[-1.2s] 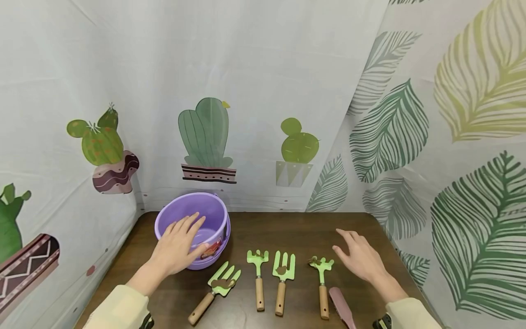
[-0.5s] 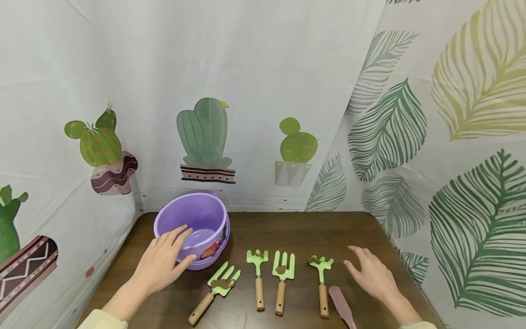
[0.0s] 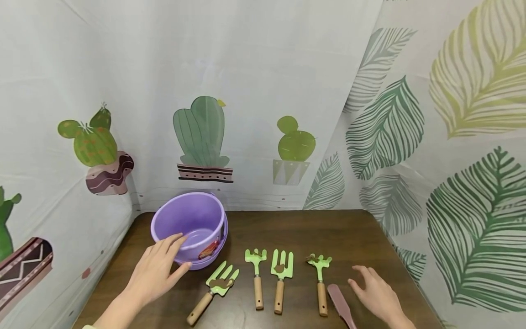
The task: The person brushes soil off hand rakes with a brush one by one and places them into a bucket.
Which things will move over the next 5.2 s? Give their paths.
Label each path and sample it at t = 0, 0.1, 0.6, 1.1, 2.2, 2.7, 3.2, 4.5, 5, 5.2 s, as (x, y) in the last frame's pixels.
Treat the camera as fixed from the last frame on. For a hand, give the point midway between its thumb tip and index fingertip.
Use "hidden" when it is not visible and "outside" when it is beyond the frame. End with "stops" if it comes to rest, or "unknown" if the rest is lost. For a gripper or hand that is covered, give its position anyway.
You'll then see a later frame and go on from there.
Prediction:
pink cleaning brush: (344, 311) (344, 311) (344, 311) (344, 311) (344, 311) (345, 311) (344, 311) (348, 300) stops
left hand: (190, 251) (188, 253) (186, 261) (187, 267) (192, 275) (193, 275) (194, 276) (208, 295) (209, 298) (209, 301)
right hand: (353, 277) (354, 281) (354, 300) (353, 314) (352, 324) (353, 325) (355, 325) (356, 311) stops

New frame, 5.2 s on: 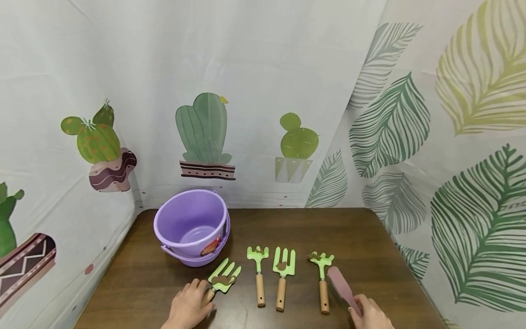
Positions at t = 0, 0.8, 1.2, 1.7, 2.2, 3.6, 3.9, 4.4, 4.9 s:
green hand fork with wooden handle: (215, 290) (215, 289) (215, 290) (215, 290) (214, 290) (219, 284) (222, 284) stops
pink cleaning brush: (348, 295) (347, 293) (346, 292) (344, 292) (341, 290) (295, 275) (281, 274) (259, 273) (245, 280)
right hand: (356, 307) (355, 304) (353, 303) (351, 303) (349, 299) (303, 284) (290, 283) (269, 280) (255, 285)

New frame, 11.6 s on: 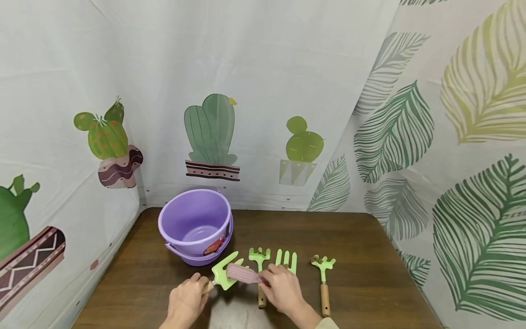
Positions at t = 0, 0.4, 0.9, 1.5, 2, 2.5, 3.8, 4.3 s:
pink cleaning brush: (251, 276) (254, 277) (263, 267) (264, 264) (244, 284) (259, 273) (253, 280) (259, 276)
right hand: (262, 282) (264, 282) (272, 273) (273, 272) (256, 288) (268, 281) (263, 286) (269, 284)

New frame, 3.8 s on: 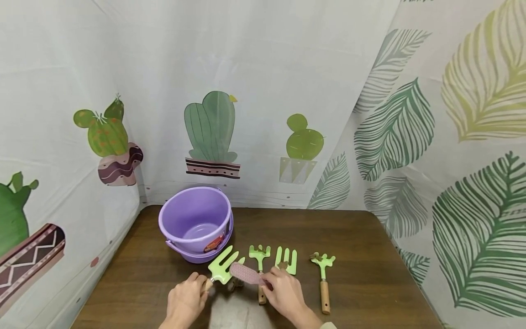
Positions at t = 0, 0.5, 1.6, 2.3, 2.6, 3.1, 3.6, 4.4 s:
pink cleaning brush: (253, 277) (259, 273) (263, 266) (271, 260) (271, 260) (270, 262) (269, 262) (266, 264)
right hand: (264, 283) (270, 281) (273, 273) (279, 268) (280, 268) (279, 270) (279, 270) (276, 272)

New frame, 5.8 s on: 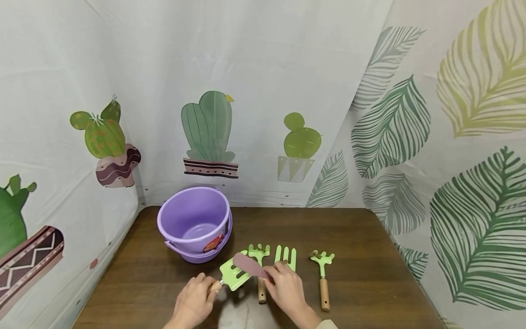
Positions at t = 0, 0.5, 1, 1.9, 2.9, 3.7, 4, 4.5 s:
green hand fork with wooden handle: (224, 281) (220, 280) (220, 277) (213, 276) (210, 269) (209, 251) (205, 240) (195, 223)
pink cleaning brush: (256, 270) (263, 266) (250, 280) (268, 265) (279, 274) stops
left hand: (217, 291) (213, 290) (213, 287) (207, 286) (203, 278) (201, 259) (196, 248) (186, 230)
right hand: (265, 276) (272, 274) (261, 286) (278, 273) (289, 282) stops

